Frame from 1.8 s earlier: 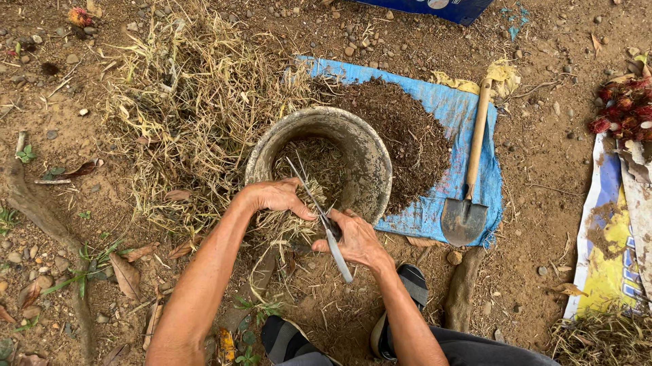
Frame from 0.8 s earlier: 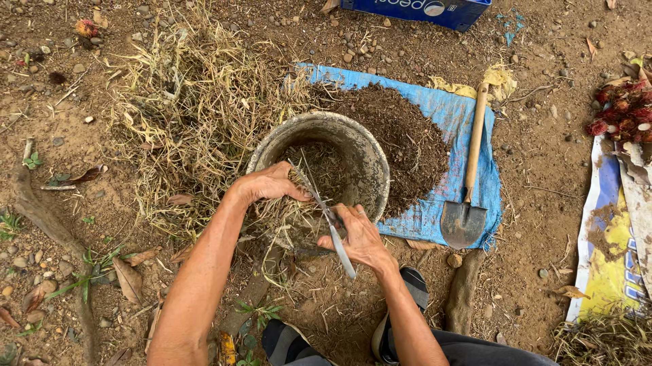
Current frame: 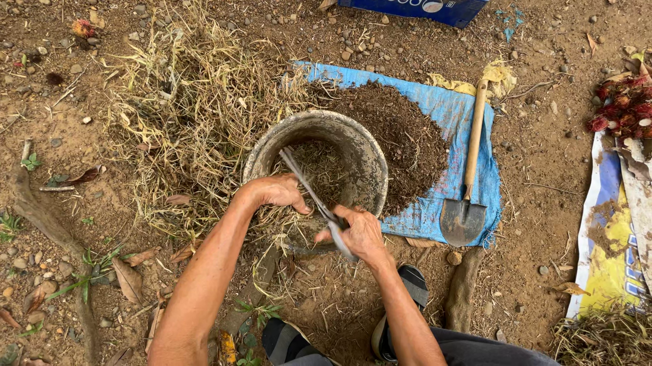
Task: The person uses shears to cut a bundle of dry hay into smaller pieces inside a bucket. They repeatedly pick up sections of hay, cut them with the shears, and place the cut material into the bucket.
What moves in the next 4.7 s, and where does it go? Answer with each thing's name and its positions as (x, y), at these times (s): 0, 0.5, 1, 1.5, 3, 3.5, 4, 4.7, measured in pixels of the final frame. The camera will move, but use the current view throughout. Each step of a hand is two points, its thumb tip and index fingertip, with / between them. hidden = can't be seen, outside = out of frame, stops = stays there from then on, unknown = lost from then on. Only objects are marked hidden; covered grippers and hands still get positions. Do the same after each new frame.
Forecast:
metal shears with grey handles: (324, 210) (341, 198) (347, 192) (355, 186) (355, 185) (349, 179) (331, 214) (323, 212)
bundle of dry hay: (289, 217) (300, 211) (303, 221) (306, 209) (305, 206) (302, 204) (268, 178) (268, 204)
left hand: (308, 213)/(299, 206) (314, 218)/(316, 180) (322, 233)/(315, 170) (315, 225)/(293, 166) (313, 235)/(304, 215) (307, 218)/(286, 195) (273, 186)/(247, 165) (268, 217)/(240, 180)
right hand: (314, 238)/(331, 224) (322, 221)/(328, 201) (317, 213)/(323, 203) (325, 200)/(329, 188) (323, 199)/(328, 187) (328, 199)/(334, 191) (323, 244)/(329, 226) (316, 233)/(320, 231)

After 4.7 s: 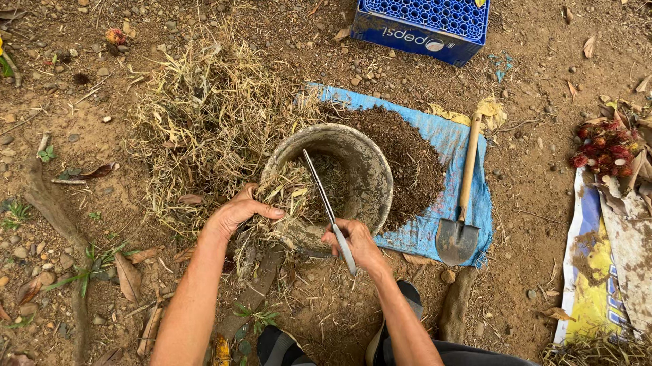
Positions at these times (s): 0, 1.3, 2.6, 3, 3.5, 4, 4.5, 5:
bundle of dry hay: (279, 205) (291, 206) (304, 215) (305, 213) (306, 211) (303, 205) (296, 204) (295, 210)
left hand: (280, 216)/(252, 183) (298, 217)/(266, 182) (308, 213)/(282, 193) (306, 213)/(279, 192) (309, 214)/(282, 196) (308, 208)/(280, 187) (300, 205)/(291, 197) (301, 211)/(273, 183)
right hand: (324, 235)/(327, 235) (317, 245)/(333, 225) (330, 239)/(340, 218) (329, 237)/(343, 208) (336, 234)/(337, 213) (325, 234)/(325, 221) (316, 237)/(330, 234) (318, 239)/(327, 232)

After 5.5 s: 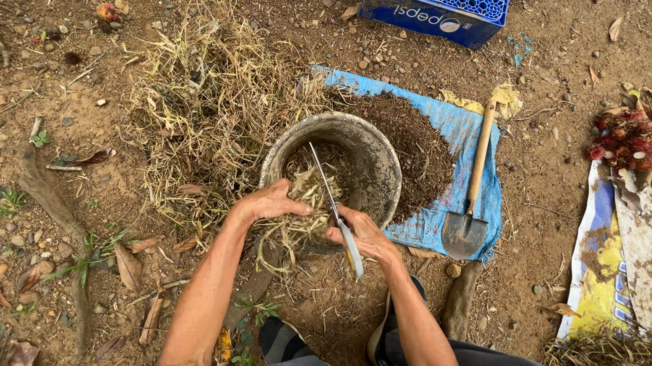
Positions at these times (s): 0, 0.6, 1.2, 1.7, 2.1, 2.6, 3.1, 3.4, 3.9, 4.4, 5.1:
left hand: (308, 213)/(296, 193) (306, 202)/(284, 177) (309, 205)/(284, 176) (309, 203)/(288, 185) (307, 197)/(283, 177) (314, 207)/(293, 199) (314, 213)/(295, 200) (314, 210)/(294, 201) (316, 216)/(294, 206) (313, 212)/(294, 205) (306, 214)/(287, 181)

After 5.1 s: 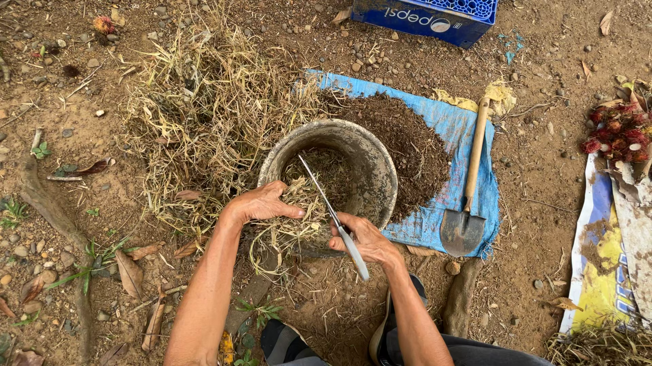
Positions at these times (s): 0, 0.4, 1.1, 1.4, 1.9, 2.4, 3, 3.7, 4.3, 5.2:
bundle of dry hay: (296, 216) (294, 214) (294, 214) (296, 215) (297, 215) (289, 203) (294, 209) (299, 219) (298, 220) (289, 185)
left hand: (300, 216)/(281, 184) (303, 214)/(285, 185) (305, 215)/(288, 187) (305, 216)/(287, 190) (304, 214)/(286, 187) (301, 200)/(280, 172) (303, 204)/(287, 190) (312, 214)/(292, 207) (310, 214)/(284, 210) (292, 176)/(272, 166)
right hand: (328, 246)/(336, 237) (328, 249)/(337, 236) (324, 241)/(340, 236) (333, 244)/(337, 237) (331, 245)/(333, 234) (326, 245)/(331, 228) (322, 243)/(336, 235) (322, 242)/(331, 219) (323, 245)/(336, 230) (336, 244)/(335, 230)

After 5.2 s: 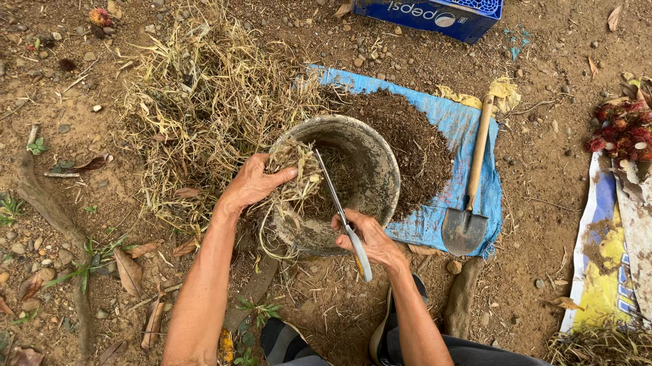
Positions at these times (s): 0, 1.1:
bundle of dry hay: (290, 183) (303, 197)
left hand: (294, 175)/(273, 163) (307, 188)/(292, 178)
right hand: (338, 244)/(336, 229) (322, 240)/(334, 228)

